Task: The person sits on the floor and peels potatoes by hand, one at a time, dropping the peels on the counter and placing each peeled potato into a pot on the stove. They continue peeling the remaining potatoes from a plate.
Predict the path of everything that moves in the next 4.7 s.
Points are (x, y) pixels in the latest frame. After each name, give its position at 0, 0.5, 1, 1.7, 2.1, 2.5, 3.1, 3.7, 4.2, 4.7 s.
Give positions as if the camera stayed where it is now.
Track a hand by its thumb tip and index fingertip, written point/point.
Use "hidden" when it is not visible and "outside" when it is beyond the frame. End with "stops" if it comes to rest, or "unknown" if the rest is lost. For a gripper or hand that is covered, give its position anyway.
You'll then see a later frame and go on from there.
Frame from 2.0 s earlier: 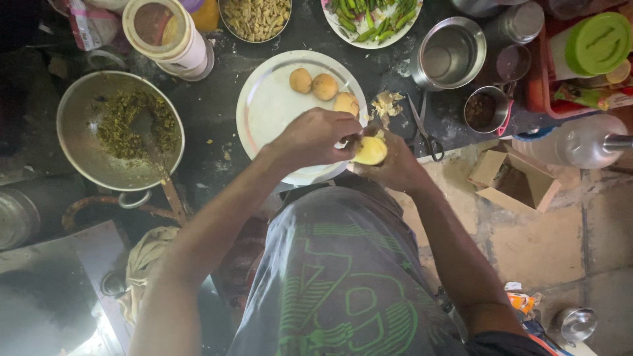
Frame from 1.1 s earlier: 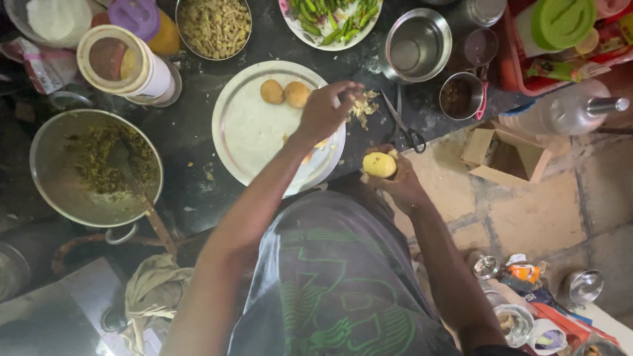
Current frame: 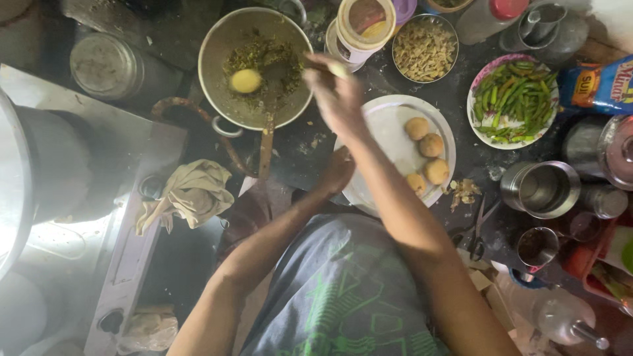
large boiled potato: (436, 171) (436, 171) (436, 171) (436, 171) (436, 171) (436, 171) (436, 171) (436, 171) (436, 171) (451, 165)
small round brown potato: (415, 184) (415, 184) (415, 184) (415, 184) (415, 184) (415, 184) (409, 173) (406, 166) (399, 164) hidden
small partly skinned potato: (406, 182) (406, 182) (406, 182) (406, 182) (406, 182) (406, 182) (436, 180) (426, 183) (421, 185) (421, 194)
left hand: (370, 149)/(375, 137) (394, 141)/(395, 120) (396, 154)/(406, 127) (393, 117)/(396, 111) (415, 131)/(417, 126) (441, 170)/(441, 149) (408, 186)/(424, 153) (407, 176)/(416, 161) (401, 174)/(407, 153) (416, 167)/(420, 146)
right hand: (305, 69)/(305, 51) (421, 150)/(438, 130) (412, 197)/(424, 175) (407, 161)/(411, 153) (433, 155)/(432, 145) (507, 199)/(505, 188) (424, 191)/(443, 172) (419, 187)/(436, 173) (425, 182)/(445, 174) (445, 164)/(473, 146)

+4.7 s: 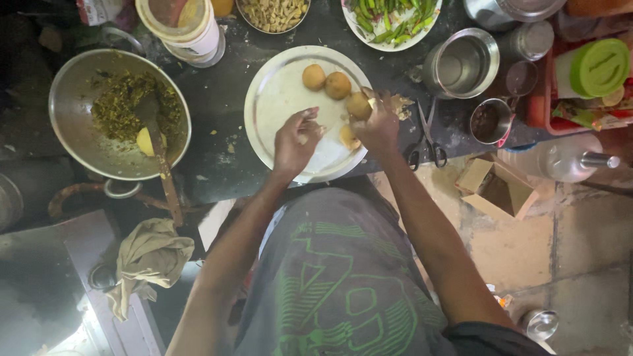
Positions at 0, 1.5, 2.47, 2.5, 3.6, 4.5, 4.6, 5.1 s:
large boiled potato: (359, 106) (377, 127) (397, 126) (398, 126) (436, 141) (433, 142) stops
left hand: (322, 130)/(315, 108) (370, 130)/(366, 118) (380, 127)/(382, 120) (381, 127)/(384, 121) (411, 104)/(421, 89) (422, 104)/(448, 89) (418, 109)/(441, 87) (430, 142)/(437, 131)
right hand: (347, 112)/(361, 81) (371, 151)/(395, 118) (381, 144)/(413, 111) (382, 143)/(414, 112) (440, 156)/(454, 131) (436, 156)/(453, 129) (436, 156)/(453, 129) (426, 160)/(451, 131)

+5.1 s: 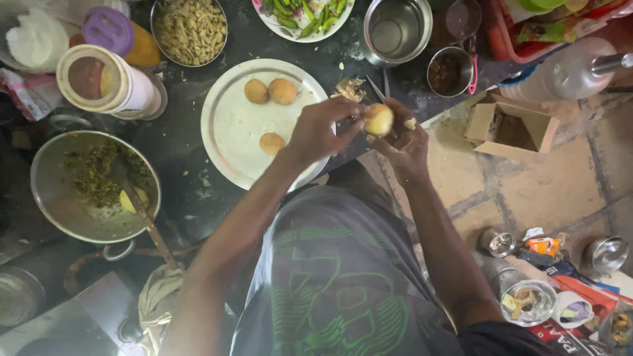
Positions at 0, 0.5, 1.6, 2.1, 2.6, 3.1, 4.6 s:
large boiled potato: (378, 120) (372, 119) (369, 119) (371, 122) (368, 125) stops
left hand: (361, 123)/(364, 110) (356, 128)/(354, 116) (348, 120)/(349, 109) (350, 124)/(351, 115) (353, 128)/(347, 121) (346, 127)/(343, 117) (347, 132)/(343, 121)
right hand: (371, 139)/(388, 102) (359, 139)/(380, 103) (370, 135)/(370, 101) (360, 137)/(368, 105) (360, 143)/(369, 105) (362, 144)/(368, 114) (356, 147)/(366, 102)

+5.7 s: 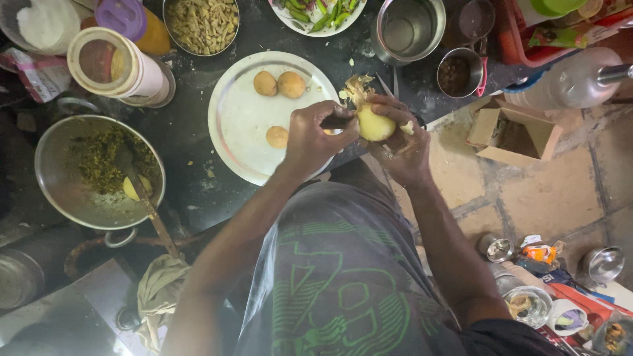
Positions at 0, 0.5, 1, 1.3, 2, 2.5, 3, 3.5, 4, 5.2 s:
left hand: (356, 124)/(349, 117) (356, 118)/(357, 108) (359, 134)/(352, 123) (356, 134)/(349, 123) (334, 109)/(338, 107) (364, 130)/(354, 117) (355, 119)/(351, 115) (354, 121)/(353, 114) (357, 124)/(352, 110) (353, 118)/(353, 109)
right hand: (362, 144)/(375, 110) (366, 143)/(376, 96) (383, 129)/(375, 99) (377, 129)/(374, 96) (364, 145)/(372, 98) (390, 119)/(375, 96) (398, 118)/(374, 101) (404, 112)/(383, 94) (404, 104)/(386, 91) (412, 103)/(381, 99)

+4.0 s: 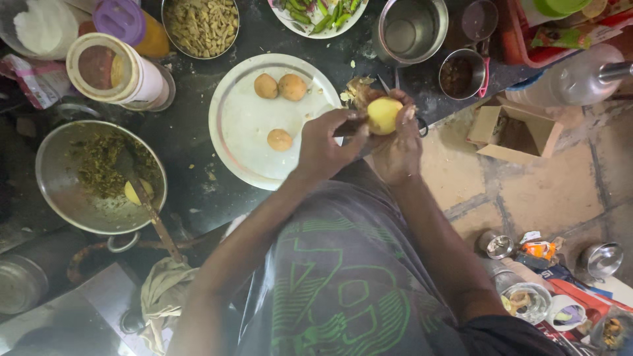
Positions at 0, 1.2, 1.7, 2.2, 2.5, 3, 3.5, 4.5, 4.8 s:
large boiled potato: (384, 116) (385, 121) (382, 123) (381, 125) (380, 128) (397, 123) (402, 126) (380, 127) (377, 128)
left hand: (364, 128)/(359, 114) (361, 121)/(360, 112) (367, 128)/(361, 117) (365, 133)/(361, 121) (358, 121)/(354, 115) (343, 95)/(347, 82) (358, 93)/(362, 89) (367, 128)/(364, 117) (363, 131)/(361, 119)
right hand: (412, 108)/(394, 95) (418, 106)/(387, 102) (416, 107)/(387, 102) (411, 111)/(389, 105) (415, 107)/(384, 100) (430, 108)/(404, 99) (432, 112)/(409, 103) (357, 142)/(380, 94) (359, 143)/(376, 97)

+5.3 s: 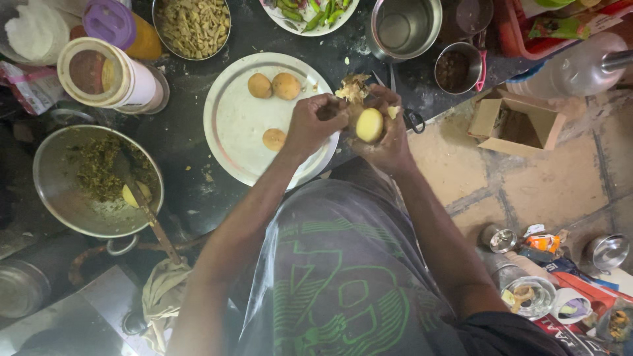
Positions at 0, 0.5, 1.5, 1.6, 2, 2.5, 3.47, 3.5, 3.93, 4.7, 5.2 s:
large boiled potato: (369, 125) (375, 112) (371, 115) (371, 115) (370, 116) (370, 125) (364, 112) (356, 112) (294, 121) (273, 139) (270, 133)
left hand: (346, 117)/(346, 110) (352, 116)/(352, 106) (353, 114)/(351, 110) (353, 117)/(350, 114) (358, 127)/(355, 113) (351, 119)/(351, 107) (332, 89)/(360, 84) (324, 90)/(357, 88) (276, 117)/(300, 102) (250, 135)/(276, 117) (241, 127)/(272, 113)
right hand: (352, 141)/(375, 90) (399, 101)/(381, 87) (398, 109)/(383, 92) (394, 109)/(382, 90) (373, 123)/(368, 89) (364, 137)/(365, 108) (355, 120)/(363, 96) (350, 120)/(357, 95) (305, 131)/(301, 109) (287, 134)/(284, 122) (346, 95)/(344, 86)

